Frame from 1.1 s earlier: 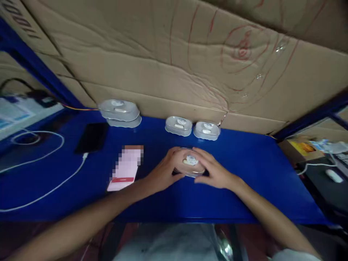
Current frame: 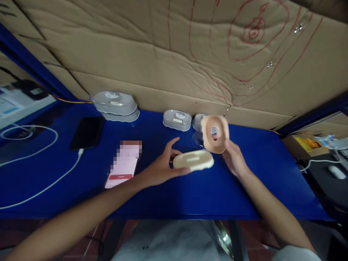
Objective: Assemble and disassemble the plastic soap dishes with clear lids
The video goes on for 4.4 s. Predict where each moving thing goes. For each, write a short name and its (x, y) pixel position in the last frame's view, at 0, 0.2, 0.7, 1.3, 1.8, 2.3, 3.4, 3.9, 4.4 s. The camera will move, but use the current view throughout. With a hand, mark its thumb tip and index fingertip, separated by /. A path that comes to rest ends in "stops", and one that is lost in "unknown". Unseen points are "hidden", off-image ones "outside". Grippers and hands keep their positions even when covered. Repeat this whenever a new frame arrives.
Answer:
peach soap dish tray: (215, 134) (224, 130) (183, 154) (192, 160) (190, 156) (188, 157) (212, 148) (226, 128) (208, 125)
clear plastic lid: (198, 140) (198, 140) (198, 140) (198, 140) (203, 140) (189, 155) (214, 146) (227, 125) (209, 121)
cream soap dish base: (194, 160) (182, 142) (187, 167) (191, 172) (190, 167) hidden hidden hidden hidden
gray soap dish tray: (177, 121) (177, 121) (177, 121) (177, 121) (177, 121) (177, 121) (182, 122) (200, 170) (194, 167)
clear plastic lid: (178, 117) (178, 117) (178, 117) (178, 117) (178, 117) (178, 117) (182, 118) (201, 165) (203, 150)
left hand: (189, 168)/(179, 138) (178, 140)/(184, 144) (185, 170)/(179, 135) (187, 160)/(186, 145) (178, 147)/(181, 144) (177, 145)/(180, 143) (178, 132)/(182, 116) (189, 180)/(202, 165) (182, 179)/(187, 146)
right hand: (224, 139)/(215, 137) (236, 132)/(224, 131) (193, 176)/(185, 158) (202, 174)/(192, 166) (211, 151)/(207, 137) (200, 170)/(194, 154) (220, 158)/(215, 145) (231, 135)/(231, 123) (205, 167)/(201, 146)

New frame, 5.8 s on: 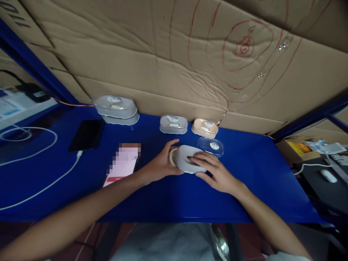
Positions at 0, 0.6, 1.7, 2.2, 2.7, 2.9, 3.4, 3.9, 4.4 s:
gray soap dish tray: (190, 159) (185, 158) (187, 159) (211, 150) (219, 132) (209, 130) stops
clear plastic lid: (211, 146) (211, 146) (188, 157) (212, 147) (219, 128) (210, 126) stops
cream soap dish base: (172, 157) (183, 169) hidden hidden hidden hidden hidden hidden hidden
gray soap dish tray: (173, 125) (173, 125) (173, 125) (178, 126) (197, 178) (191, 167) (190, 171) (189, 160) (215, 138)
clear plastic lid: (173, 121) (173, 121) (173, 121) (178, 122) (198, 174) (192, 164) (202, 148) (205, 146) hidden
cream soap dish base: hidden hidden hidden hidden hidden hidden hidden (181, 171) (187, 154)
left hand: (184, 173)/(180, 141) (181, 158)/(180, 144) (180, 150)/(183, 145) (175, 132)/(179, 118) (189, 190)/(203, 173) (184, 179)/(192, 155) (177, 185)/(187, 154) (187, 178)/(182, 142) (183, 165)/(179, 139)
right hand: (198, 175)/(190, 160) (195, 172)/(189, 155) (191, 175)/(189, 154) (216, 159)/(211, 144) (223, 140)/(224, 127) (200, 171)/(198, 146) (206, 159)/(203, 143) (195, 176)/(190, 161) (223, 145)/(211, 139)

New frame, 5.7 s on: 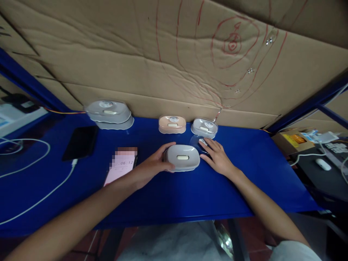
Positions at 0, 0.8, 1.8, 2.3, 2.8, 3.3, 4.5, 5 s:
peach soap dish tray: (172, 125) (172, 125) (172, 125) (172, 125) (172, 125) (172, 125) (191, 169) (188, 167)
clear plastic lid: (172, 121) (172, 121) (172, 121) (172, 121) (172, 121) (172, 121) (193, 165) (196, 146)
gray soap dish tray: (183, 157) (186, 165) (193, 159) (194, 158) (189, 160) (190, 161) (207, 129) (207, 129)
clear plastic lid: (201, 144) (187, 161) (194, 155) (194, 154) (190, 157) (191, 157) (208, 125) (208, 125)
left hand: (176, 167)/(176, 143) (181, 182)/(185, 150) (179, 163)/(179, 140) (188, 169)/(190, 147) (185, 173)/(190, 148) (185, 175)/(189, 148) (184, 179)/(190, 158) (182, 184)/(185, 148)
right hand: (201, 156)/(199, 141) (191, 179)/(183, 166) (194, 173)/(186, 158) (196, 169)/(195, 147) (194, 173)/(189, 154) (193, 173)/(188, 154) (203, 161)/(202, 138) (201, 157)/(198, 143)

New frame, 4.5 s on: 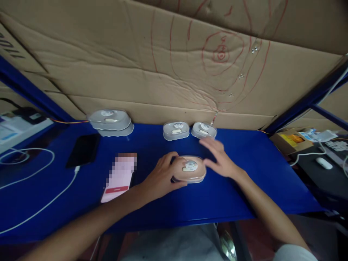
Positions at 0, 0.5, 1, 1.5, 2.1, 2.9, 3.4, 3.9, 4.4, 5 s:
peach soap dish tray: (189, 171) (186, 170) (187, 166) (194, 156) (190, 156) (186, 159) (194, 150) (181, 158) (181, 161) (180, 158)
clear plastic lid: (190, 167) (192, 148) (193, 143) stops
cream soap dish base: hidden hidden hidden (186, 171) (188, 183) (183, 161) (159, 143) (177, 171) (177, 173) (178, 170)
left hand: (183, 181)/(188, 161) (181, 188)/(183, 151) (183, 182)/(181, 150) (175, 181)/(180, 156) (161, 146)/(157, 165) (172, 154)/(178, 153) (139, 138)/(146, 135) (167, 153)/(172, 155) (169, 152)/(173, 152) (171, 150)/(178, 148)
right hand: (201, 163)/(199, 141) (199, 160)/(196, 146) (191, 179)/(185, 170) (200, 164)/(195, 158) (211, 160)/(205, 163) (194, 187)/(188, 166) (197, 161)/(195, 157) (189, 174)/(185, 163) (186, 184)/(184, 168) (189, 177)/(181, 164)

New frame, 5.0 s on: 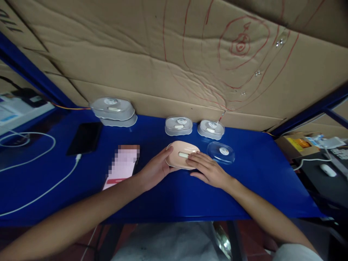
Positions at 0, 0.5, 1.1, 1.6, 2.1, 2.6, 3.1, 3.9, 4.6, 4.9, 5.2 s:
peach soap dish tray: (183, 155) (182, 154) (190, 163) (190, 164) (190, 165) (192, 164) stops
clear plastic lid: (221, 152) (218, 151) (192, 161) (192, 163) (195, 165) (195, 167) (193, 161) (192, 161) (191, 160) stops
gray soap dish tray: (211, 130) (211, 130) (211, 130) (211, 130) (211, 130) (211, 130) (211, 130) (211, 130) (211, 131) (202, 129) (201, 129)
clear plastic lid: (212, 126) (212, 126) (212, 126) (212, 126) (212, 126) (212, 126) (212, 126) (212, 126) (212, 127) (202, 125) (201, 125)
left hand: (175, 147)/(182, 145) (172, 144)/(179, 143) (180, 154)/(188, 150) (181, 156)/(189, 151) (181, 158)/(187, 151) (181, 159)/(193, 153) (180, 154)/(190, 150) (179, 154)/(187, 152) (186, 173)/(193, 160) stops
right hand: (191, 175)/(185, 161) (214, 162)/(213, 144) (191, 182)/(192, 154) (189, 184)/(192, 154) (190, 188)/(193, 160) (193, 179)/(187, 174) (192, 184)/(195, 151) (193, 182)/(194, 150) (219, 135)/(220, 126) (224, 118)/(215, 124) (218, 116)/(215, 127)

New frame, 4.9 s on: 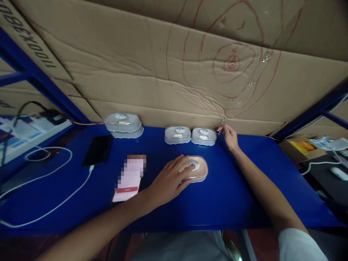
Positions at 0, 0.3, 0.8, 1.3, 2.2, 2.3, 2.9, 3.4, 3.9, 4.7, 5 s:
peach soap dish tray: (194, 170) (193, 170) (194, 169) (194, 170) (197, 170) (195, 170) (233, 155) (240, 147) stops
clear plastic lid: (194, 166) (193, 166) (194, 166) (194, 166) (197, 165) (195, 166) (234, 152) (240, 144) stops
gray soap dish tray: (177, 136) (177, 136) (171, 136) (170, 136) (163, 134) stops
clear plastic lid: (178, 132) (178, 132) (171, 132) (170, 132) (163, 130) stops
gray soap dish tray: (204, 137) (202, 138) (198, 138) (197, 139) (198, 140) (198, 140) (198, 140) (194, 148) (189, 159) (184, 163) (186, 162)
clear plastic lid: (204, 133) (203, 133) (198, 133) (197, 135) (161, 153) (161, 153) (163, 155) (177, 156) (186, 163) (186, 161) (186, 159)
left hand: (190, 180)/(197, 167) (190, 181)/(197, 168) (191, 182)/(197, 168) (190, 181)/(197, 167) (188, 180)/(193, 163) (187, 180)/(193, 163) (174, 168)/(183, 160) (174, 160)/(179, 157) (180, 159)/(181, 155) (181, 158)/(183, 150) (185, 170)/(180, 149)
right hand: (224, 125)/(216, 132) (218, 124)/(216, 135) (208, 123)/(208, 132) (209, 130)/(206, 134) (179, 149)/(171, 147) (181, 153)/(173, 150) (234, 160)/(230, 146) (200, 164)/(194, 153) (199, 176)/(202, 149) (195, 171)/(197, 152) (193, 166)/(195, 150)

